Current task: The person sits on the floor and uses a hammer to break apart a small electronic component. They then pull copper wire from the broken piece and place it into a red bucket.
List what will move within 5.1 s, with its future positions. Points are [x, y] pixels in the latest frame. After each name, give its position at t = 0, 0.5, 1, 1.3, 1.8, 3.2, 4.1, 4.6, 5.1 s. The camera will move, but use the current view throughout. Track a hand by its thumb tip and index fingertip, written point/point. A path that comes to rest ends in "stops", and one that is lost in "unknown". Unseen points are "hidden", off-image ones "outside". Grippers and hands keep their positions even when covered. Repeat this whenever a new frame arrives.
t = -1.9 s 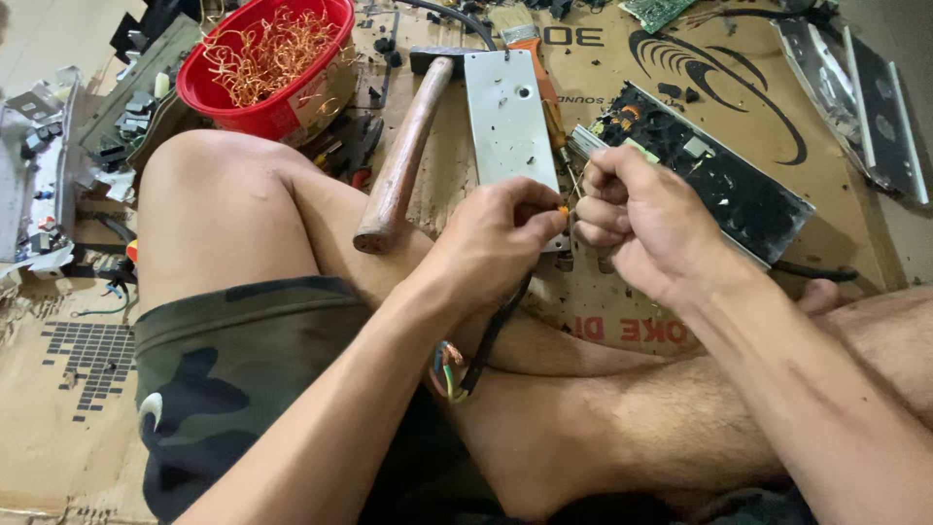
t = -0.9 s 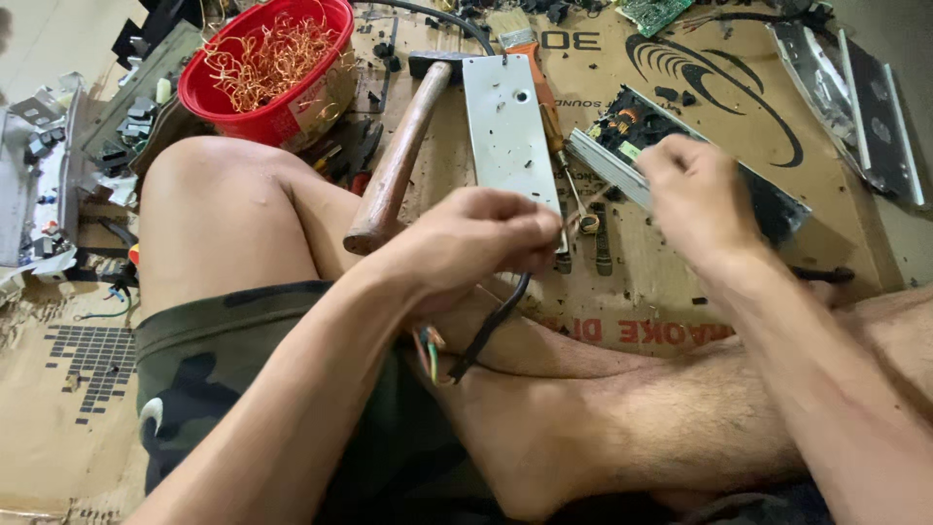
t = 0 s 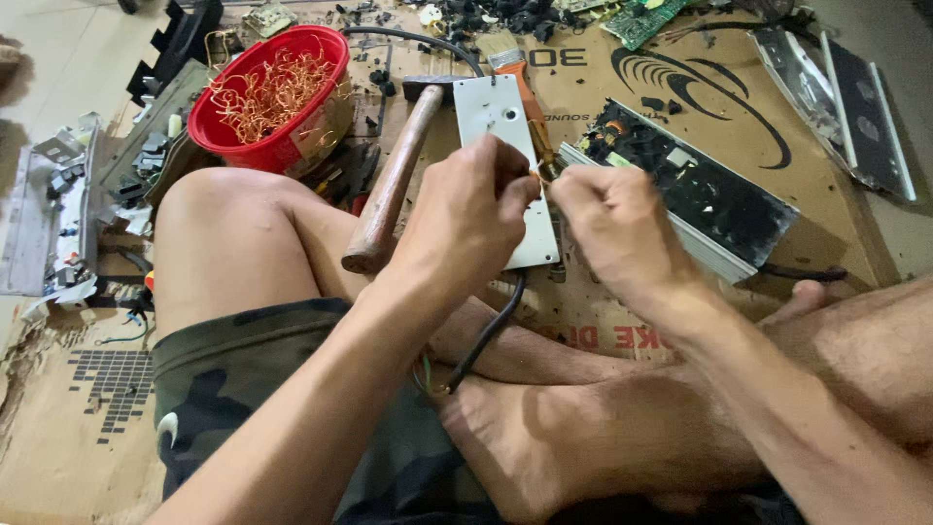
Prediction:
small black coil bobbin with copper winding: [534, 175] [527, 209] [479, 128] [516, 194] [512, 231] [519, 215] [532, 261] [516, 181] [530, 254]
thin copper wire strand: hidden hidden [508, 189] [572, 186] [535, 215] [537, 216] [549, 216] [546, 199] [544, 227]
left hand: [531, 182]/[520, 187] [517, 206]/[535, 213] [459, 126]/[473, 132] [497, 200]/[514, 208] [506, 233]/[505, 235] [522, 215]/[521, 201] [527, 255]/[530, 266] [505, 182]/[515, 187] [532, 253]/[534, 264]
right hand: [560, 185]/[578, 227] [579, 193]/[589, 223] [546, 217]/[549, 251] [611, 185]/[643, 203] [631, 163]/[647, 123] [592, 155]/[593, 139] [560, 185]/[543, 191] [569, 205]/[590, 214] [544, 200]/[565, 241]

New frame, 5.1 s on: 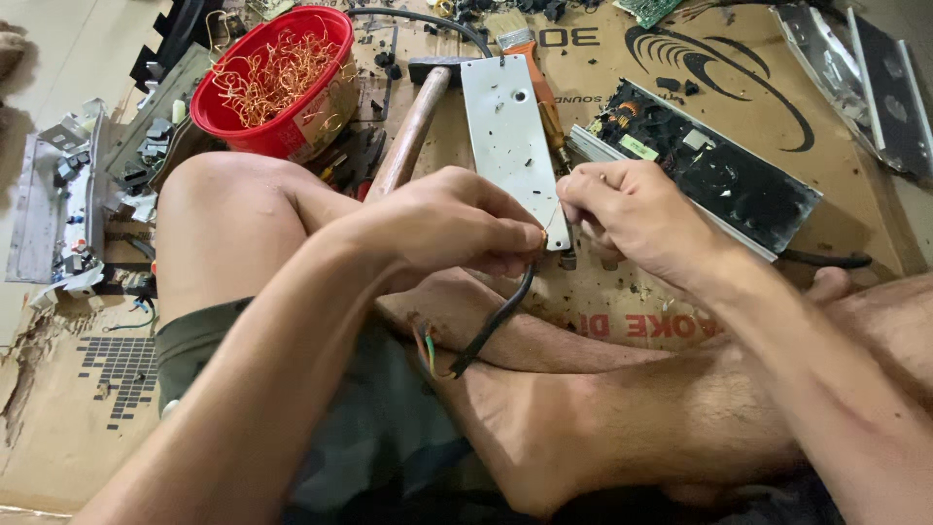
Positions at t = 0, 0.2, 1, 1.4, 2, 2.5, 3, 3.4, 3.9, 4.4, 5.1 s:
small black coil bobbin with copper winding: [541, 241] [520, 196] [474, 123] [520, 174] [529, 191] [544, 229] [508, 169] [532, 198] [525, 209] [524, 213] [483, 170]
thin copper wire strand: [555, 213] [545, 198] [521, 165] [546, 195] [564, 190] [586, 231] [589, 178] [586, 254] [583, 239] [580, 225] [576, 181]
left hand: [543, 240]/[545, 251] [524, 194]/[522, 209] [461, 129]/[465, 125] [515, 169]/[519, 173] [518, 187]/[534, 192] [538, 230]/[541, 237] [501, 172]/[510, 184] [523, 190]/[516, 193] [523, 205]/[527, 216] [515, 205]/[529, 213] [477, 175]/[486, 178]
right hand: [556, 185]/[577, 228] [561, 186]/[596, 223] [583, 219]/[624, 237] [627, 120]/[628, 101] [554, 204]/[557, 222] [564, 190]/[571, 202] [604, 169]/[614, 175] [554, 188]/[555, 187] [546, 206]/[545, 225] [577, 193]/[579, 217] [590, 156]/[590, 183]

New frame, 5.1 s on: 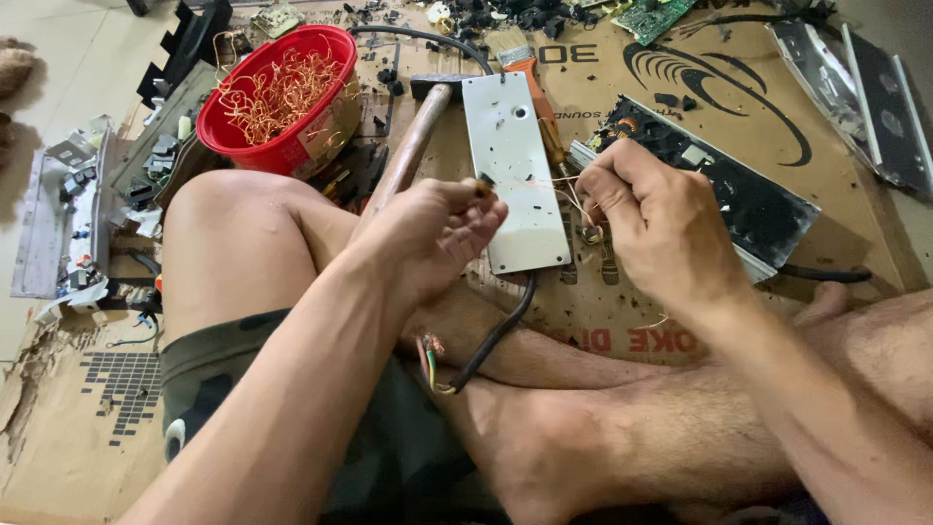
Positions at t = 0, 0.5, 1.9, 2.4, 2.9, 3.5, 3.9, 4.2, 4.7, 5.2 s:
small black coil bobbin with copper winding: [484, 185] [529, 214] [523, 212] [553, 239] [518, 219] [535, 218] [538, 232] [549, 244] [543, 246] [545, 225]
thin copper wire strand: [576, 197] [571, 255] [580, 206] [574, 261] [545, 241] [555, 242] [554, 252] [559, 250] [550, 239] [582, 255]
left hand: [477, 190]/[487, 193] [528, 204]/[536, 207] [512, 210]/[519, 216] [547, 237]/[549, 227] [512, 212]/[521, 229] [532, 211]/[526, 221] [533, 225]/[527, 228] [539, 242]/[538, 247] [532, 237]/[530, 252] [544, 217]/[534, 217]
right hand: [589, 173]/[590, 199] [555, 218]/[533, 217] [616, 172]/[609, 174] [563, 230]/[562, 256] [551, 227]/[551, 250] [555, 240]/[558, 230] [553, 250]/[554, 261] [563, 236]/[556, 245] [563, 230]/[554, 234] [569, 224]/[559, 224]

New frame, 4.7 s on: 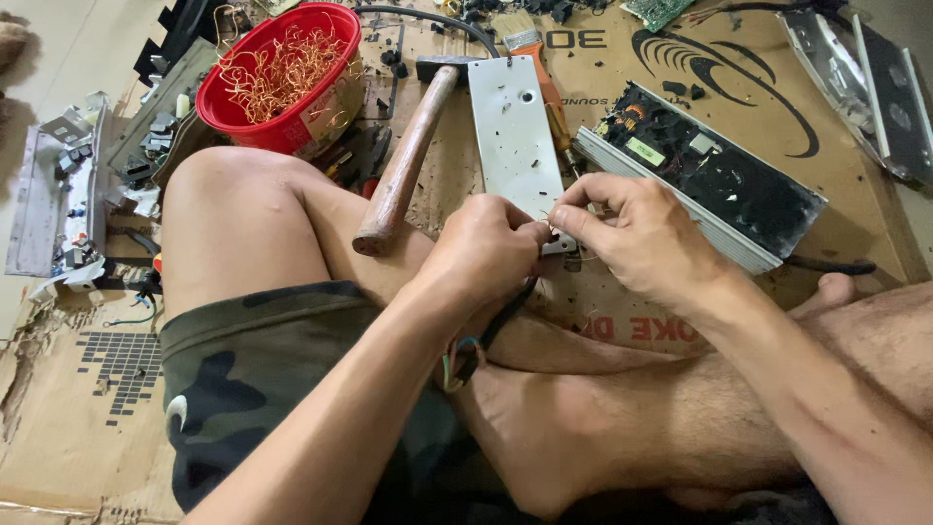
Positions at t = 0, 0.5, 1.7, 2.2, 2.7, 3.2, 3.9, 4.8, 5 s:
small black coil bobbin with copper winding: [550, 230] [552, 210] [552, 195] [550, 197] [558, 197] stops
thin copper wire strand: [557, 223] [590, 240] [588, 237] [586, 255] [580, 264] [579, 256] [592, 259] stops
left hand: [539, 221]/[536, 237] [552, 200]/[540, 202] [541, 198]/[552, 196] [543, 196]/[551, 202] [559, 184]/[538, 196] [565, 199]/[558, 192] [568, 211]/[552, 192] [570, 213]/[555, 187] [575, 221]/[563, 194]
right hand: [570, 214]/[562, 219] [577, 208]/[567, 208] [579, 189]/[585, 187] [569, 207]/[565, 197] [556, 193]/[541, 212] [569, 198]/[561, 231] [564, 191]/[564, 202] [564, 202]/[565, 205] [561, 204]/[563, 209]

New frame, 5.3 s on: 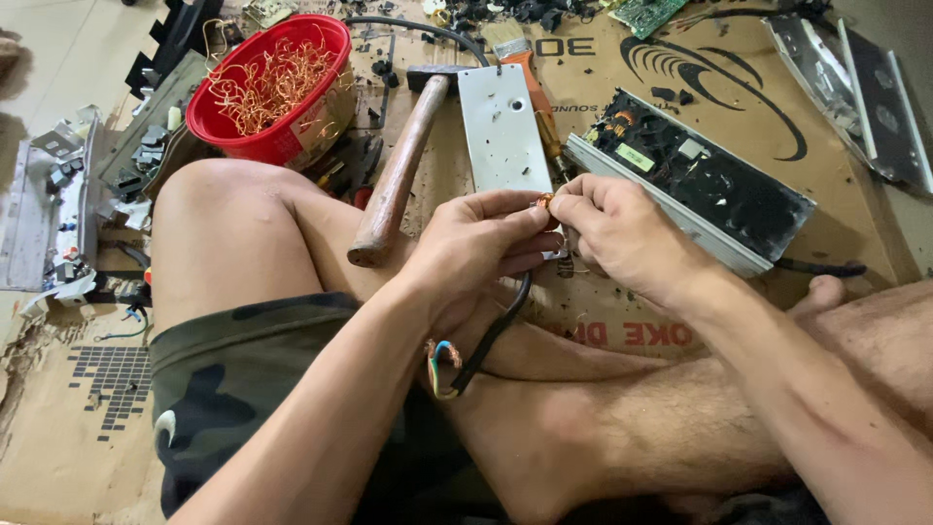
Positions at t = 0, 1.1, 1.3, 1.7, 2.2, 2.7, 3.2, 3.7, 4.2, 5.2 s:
small black coil bobbin with copper winding: [545, 203] [528, 214] [540, 221] [544, 221] [553, 231] [543, 205] [537, 202] [556, 219] [532, 182] [559, 167]
thin copper wire strand: [577, 260] [568, 263] [576, 264] [573, 263] [568, 267] [561, 262] [572, 249] [589, 258] [596, 249] [574, 252]
scrap of yellow tape: hidden hidden hidden [546, 222] [555, 232] [550, 223] [641, 63] outside outside outside
left hand: [552, 213]/[552, 203] [538, 226]/[544, 211] [541, 229]/[543, 210] [545, 239]/[549, 211] [542, 244]/[547, 229] [543, 218]/[536, 204] [541, 208]/[530, 208] [550, 227]/[548, 215] [529, 186]/[523, 191] [556, 189]/[556, 166]
right hand: [554, 200]/[544, 214] [562, 223]/[550, 233] [568, 206]/[561, 211] [559, 212]/[554, 214] [563, 219]/[555, 239] [558, 222]/[544, 239] [658, 101]/[651, 81] [562, 205]/[559, 222] [564, 206]/[562, 230] [575, 199]/[560, 211]

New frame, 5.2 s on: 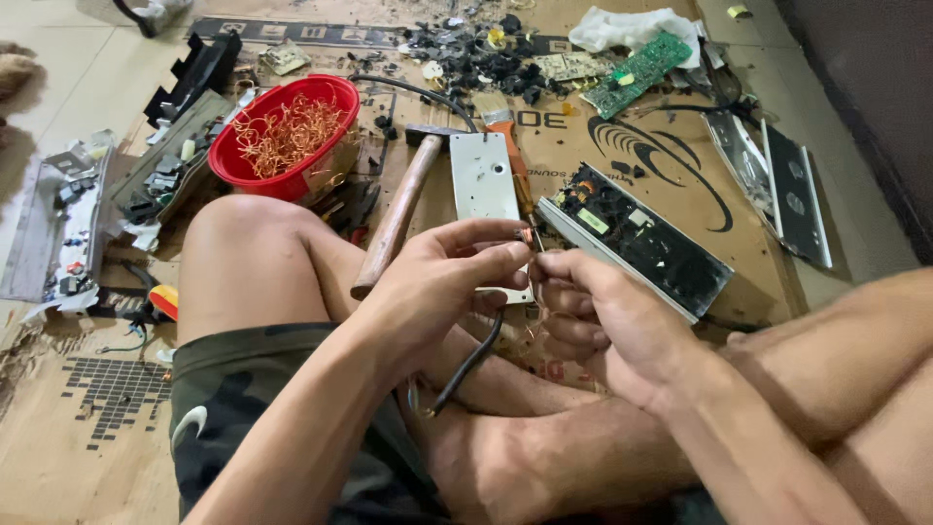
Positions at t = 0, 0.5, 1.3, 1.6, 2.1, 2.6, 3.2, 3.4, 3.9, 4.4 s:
small black coil bobbin with copper winding: [528, 235] [529, 281] [532, 261] [526, 262] [542, 277] [510, 268] [538, 274] [532, 273] [535, 278] [553, 261]
thin copper wire strand: [536, 303] [571, 303] [546, 332] [538, 333] [549, 337] [554, 327] [571, 344] [559, 361] [549, 334] [578, 320]
left hand: [524, 253]/[526, 231] [529, 292]/[535, 267] [527, 274]/[525, 266] [523, 270]/[525, 255] [531, 286]/[543, 273] [498, 278]/[504, 269] [526, 280]/[531, 275] [524, 277]/[527, 276] [530, 284]/[524, 286] [552, 267]/[552, 266]
right hand: [539, 261]/[527, 269] [570, 244]/[565, 253] [540, 274]/[546, 267] [530, 280]/[531, 317] [563, 277]/[559, 300] [570, 297]/[590, 331] [548, 285]/[525, 289] [538, 297]/[529, 319] [549, 302]/[537, 310] [571, 286]/[552, 303]

